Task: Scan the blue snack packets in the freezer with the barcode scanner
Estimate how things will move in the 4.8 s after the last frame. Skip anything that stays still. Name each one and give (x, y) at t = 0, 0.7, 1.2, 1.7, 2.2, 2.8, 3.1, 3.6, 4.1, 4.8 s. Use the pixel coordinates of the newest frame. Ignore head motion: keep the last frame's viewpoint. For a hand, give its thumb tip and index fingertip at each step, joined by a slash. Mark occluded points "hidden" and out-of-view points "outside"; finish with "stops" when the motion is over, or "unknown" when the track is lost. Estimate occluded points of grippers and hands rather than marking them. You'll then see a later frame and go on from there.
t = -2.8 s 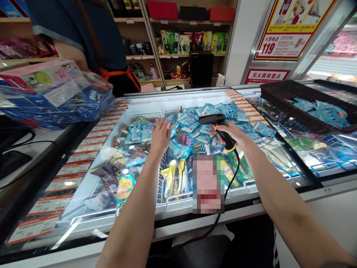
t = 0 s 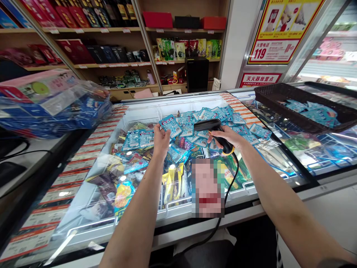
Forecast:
blue snack packet: (171, 127) (157, 133) (152, 135) (149, 135) (149, 135) (149, 135) (149, 135) (149, 135) hidden hidden
blue snack packet: hidden (186, 129) (186, 129) (186, 129) (182, 128) (174, 124) (174, 125) (174, 124) (156, 134) (141, 135)
left hand: (171, 129)/(164, 125) (155, 133)/(144, 124) (163, 136)/(162, 132) (181, 131)/(176, 132) (185, 133)/(176, 129) (175, 129)/(169, 130) (175, 130)/(170, 130) (175, 129)/(170, 129) (154, 134)/(150, 130) (157, 137)/(159, 133)

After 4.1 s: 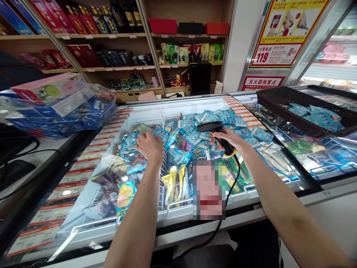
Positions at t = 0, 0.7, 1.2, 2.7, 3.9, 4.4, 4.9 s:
blue snack packet: (160, 136) (145, 137) (144, 136) (144, 136) hidden hidden hidden
blue snack packet: hidden (193, 136) (191, 136) (178, 130) (157, 136) (151, 137) (149, 141)
left hand: (157, 135)/(153, 132) (160, 139)/(162, 134) (192, 140)/(185, 132) (179, 135)/(170, 127) (163, 138)/(159, 131) (161, 139)/(164, 135) (174, 132)/(175, 126)

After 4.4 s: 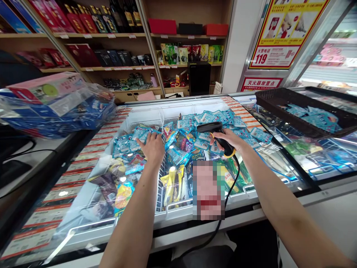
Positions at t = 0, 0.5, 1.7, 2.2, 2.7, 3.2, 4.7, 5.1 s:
black and yellow barcode scanner: (219, 136) (220, 133) (219, 134) (218, 135) (218, 135) (218, 135) (219, 135) (224, 131)
blue snack packet: hidden hidden (174, 133) (169, 128) (169, 128) (169, 128) (153, 135) (150, 142)
left hand: (161, 140)/(163, 135) (174, 132)/(174, 127) (174, 131)/(167, 128) (168, 129)/(162, 127) unknown
right hand: (214, 135)/(211, 136) (215, 133)/(213, 136) (215, 134)/(213, 136) (214, 134)/(211, 137) (213, 136)/(209, 137) (213, 135)/(210, 138) (214, 134)/(212, 136) (220, 129)/(217, 132)

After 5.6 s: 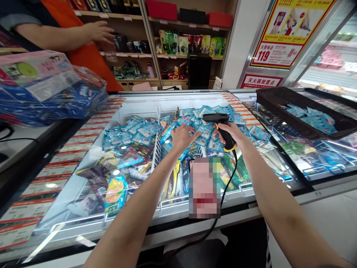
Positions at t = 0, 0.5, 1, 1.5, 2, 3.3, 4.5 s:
black and yellow barcode scanner: (224, 128) (224, 129) (222, 130) (220, 130) (217, 132) (218, 132) (221, 129)
blue snack packet: (200, 137) (186, 128) (175, 126) (171, 124) (169, 124) (165, 128) (146, 136)
left hand: (201, 132)/(194, 132) (185, 132)/(181, 129) (176, 133)/(172, 126) (170, 128)/(165, 129) (171, 129)/(167, 129) (160, 130)/(162, 127) (176, 124)/(178, 119)
right hand: (219, 125)/(216, 129) (219, 126)/(216, 129) (218, 128)/(215, 130) (215, 131)/(213, 132) (212, 133)/(210, 134) (213, 132)/(212, 134) (218, 127)/(214, 130)

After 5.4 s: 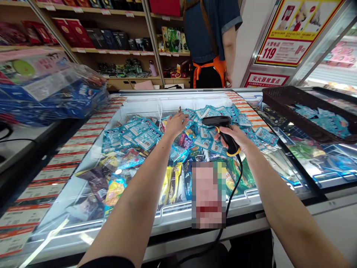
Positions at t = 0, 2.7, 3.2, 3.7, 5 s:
black and yellow barcode scanner: (225, 131) (214, 137) (214, 137) (214, 137) (221, 132)
blue snack packet: (188, 115) (168, 128) (168, 128) (168, 128) (145, 138)
left hand: (188, 119)/(189, 117) (168, 131)/(161, 136) unknown
right hand: (221, 129)/(217, 132) (209, 135)/(207, 138) (209, 137)/(206, 139) (208, 138)/(206, 140) (218, 130)/(214, 132)

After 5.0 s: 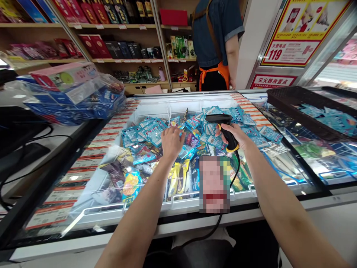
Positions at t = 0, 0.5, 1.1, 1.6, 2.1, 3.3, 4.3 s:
black and yellow barcode scanner: (225, 128) (224, 128) (213, 126) (210, 129) (211, 130) (213, 130) (223, 125)
blue snack packet: hidden (200, 135) (181, 122) (173, 122) (174, 122) (175, 122) (164, 128)
left hand: (185, 133)/(184, 131) (206, 138)/(201, 135) (182, 128)/(177, 126) (179, 126)/(175, 126) (179, 127)/(174, 131) (179, 127)/(176, 129) (201, 141)/(205, 135)
right hand: (223, 126)/(219, 129) (220, 126)/(217, 130) (210, 123)/(207, 126) (208, 129)/(205, 130) (207, 128)/(207, 133) (209, 129)/(208, 133) (220, 122)/(217, 126)

